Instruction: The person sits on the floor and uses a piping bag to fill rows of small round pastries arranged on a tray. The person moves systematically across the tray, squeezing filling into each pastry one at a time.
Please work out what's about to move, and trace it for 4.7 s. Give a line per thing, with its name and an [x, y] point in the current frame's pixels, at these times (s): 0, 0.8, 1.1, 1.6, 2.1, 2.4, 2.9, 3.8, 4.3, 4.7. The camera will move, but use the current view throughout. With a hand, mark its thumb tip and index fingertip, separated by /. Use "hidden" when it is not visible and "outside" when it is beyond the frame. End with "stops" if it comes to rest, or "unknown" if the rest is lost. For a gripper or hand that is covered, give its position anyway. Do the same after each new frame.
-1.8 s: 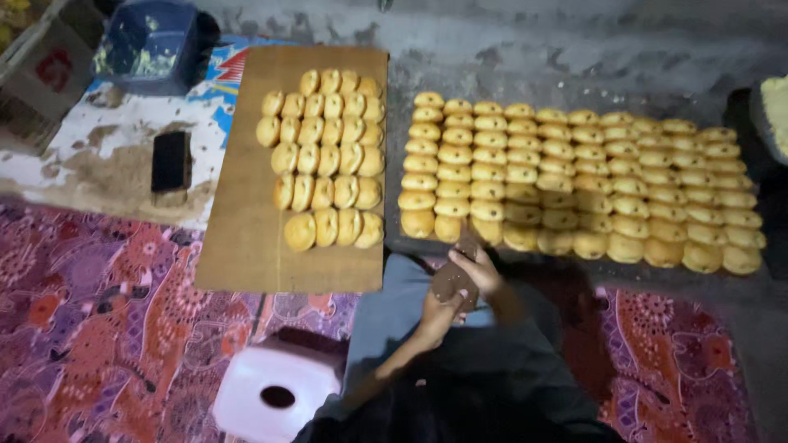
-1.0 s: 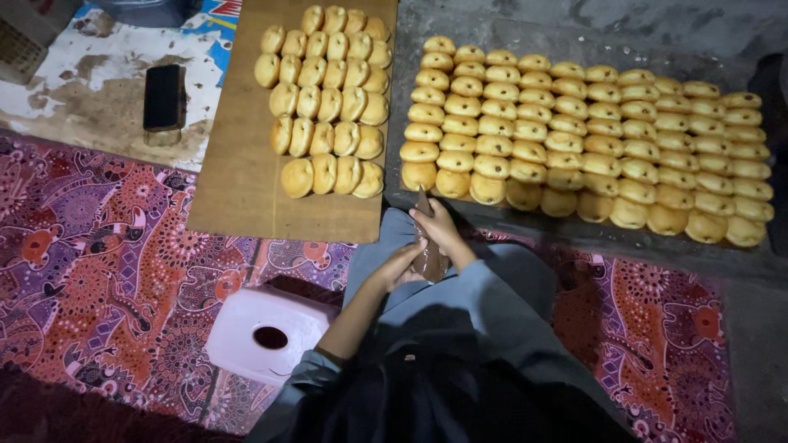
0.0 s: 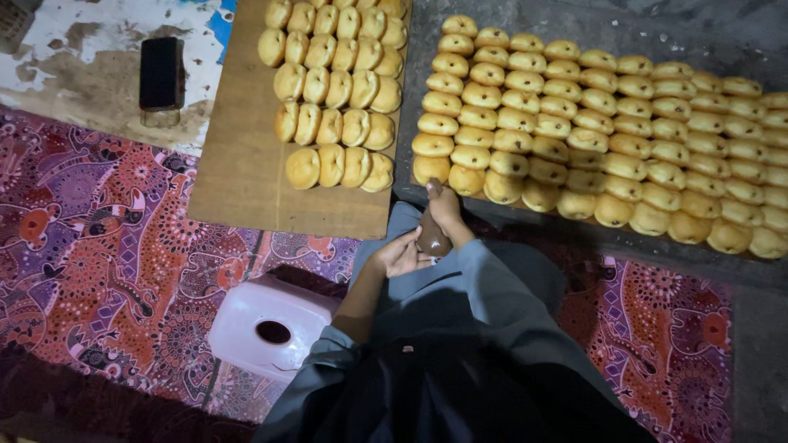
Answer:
piping bag of chocolate filling: [433, 230] [435, 232] [437, 232] [449, 207] [445, 199] [442, 200] [447, 200] [462, 180] [462, 171] [459, 168]
left hand: [419, 228]/[438, 233] [423, 228]/[441, 235] [427, 230]/[441, 232] [439, 209]/[449, 207] [429, 197]/[445, 202] [425, 195]/[442, 200] [435, 203]/[445, 203] [460, 208]/[460, 191] [464, 197]/[465, 177] [457, 184]/[463, 170]
right hand: [430, 184]/[430, 193] [435, 187]/[436, 200] [437, 186]/[432, 197] [443, 159]/[445, 161] [437, 150]/[438, 158] [444, 148]/[442, 164] [445, 156]/[448, 161] [450, 158]/[456, 137] [439, 153]/[445, 126] [436, 147]/[450, 132]

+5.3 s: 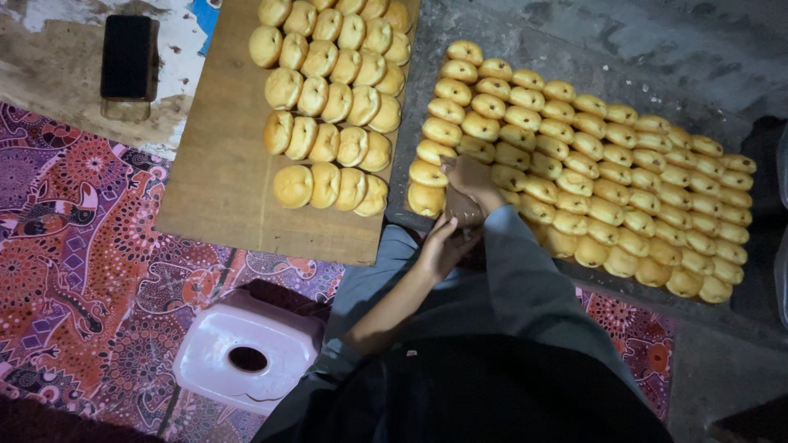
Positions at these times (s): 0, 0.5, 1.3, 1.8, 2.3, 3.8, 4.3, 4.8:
piping bag of chocolate filling: [461, 201] [466, 203] [471, 175] [466, 180] [474, 185] [484, 170] [483, 170] [474, 168]
left hand: [454, 218]/[462, 203] [459, 223]/[466, 208] [469, 193]/[475, 180] [462, 194]/[469, 184] [473, 205]/[470, 196] [232, 274]/[247, 247] [162, 311]/[173, 285] [164, 317]/[177, 290]
right hand: [443, 167]/[453, 171] [447, 166]/[451, 168] [450, 138]/[454, 147] [455, 139]/[461, 149] [465, 147]/[454, 140] [460, 150]/[458, 140] [462, 147]/[463, 140] [455, 143]/[460, 140]

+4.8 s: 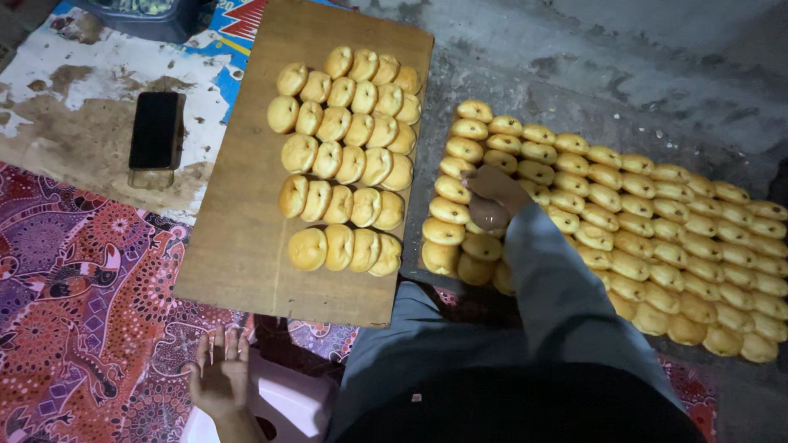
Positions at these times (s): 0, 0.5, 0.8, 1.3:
piping bag of chocolate filling: [486, 208] [497, 215] [503, 196] [489, 188]
left hand: [189, 366]/[201, 338] [202, 353]/[215, 329] [260, 316]/[275, 296] [327, 278]/[346, 254]
right hand: [466, 185]/[470, 183] [475, 189]/[474, 190] [481, 172]/[484, 175] [470, 157]/[478, 165]

